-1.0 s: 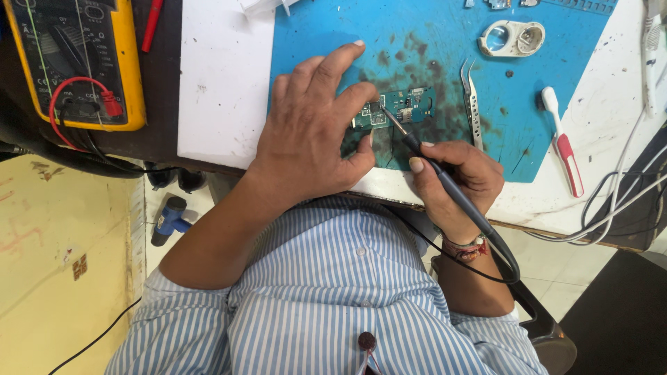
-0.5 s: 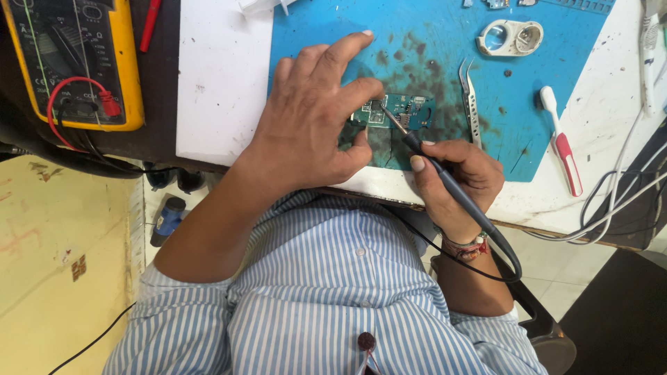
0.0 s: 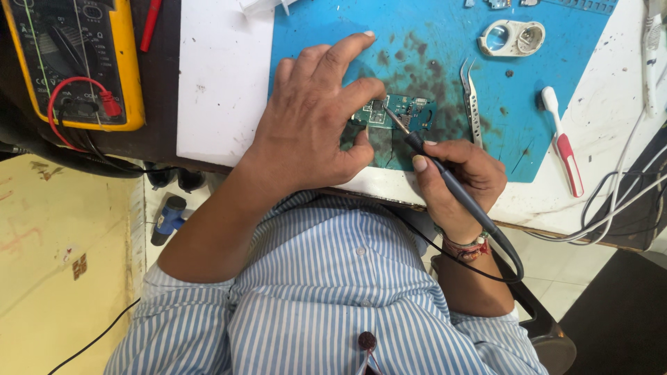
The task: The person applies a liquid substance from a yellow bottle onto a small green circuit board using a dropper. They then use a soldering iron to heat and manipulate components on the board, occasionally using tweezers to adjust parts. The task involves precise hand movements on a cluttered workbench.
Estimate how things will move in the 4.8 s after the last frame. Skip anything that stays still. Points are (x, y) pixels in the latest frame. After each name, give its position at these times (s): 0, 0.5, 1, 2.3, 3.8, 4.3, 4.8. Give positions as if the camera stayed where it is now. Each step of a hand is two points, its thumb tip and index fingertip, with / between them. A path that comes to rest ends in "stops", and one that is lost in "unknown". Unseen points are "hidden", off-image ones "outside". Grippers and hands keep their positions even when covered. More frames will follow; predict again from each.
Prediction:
left hand: (357, 139)/(372, 96) (355, 139)/(372, 97) (355, 141)/(372, 96) (357, 137)/(367, 92) (358, 138)/(367, 92) (364, 135)/(361, 89) (365, 141)/(351, 103)

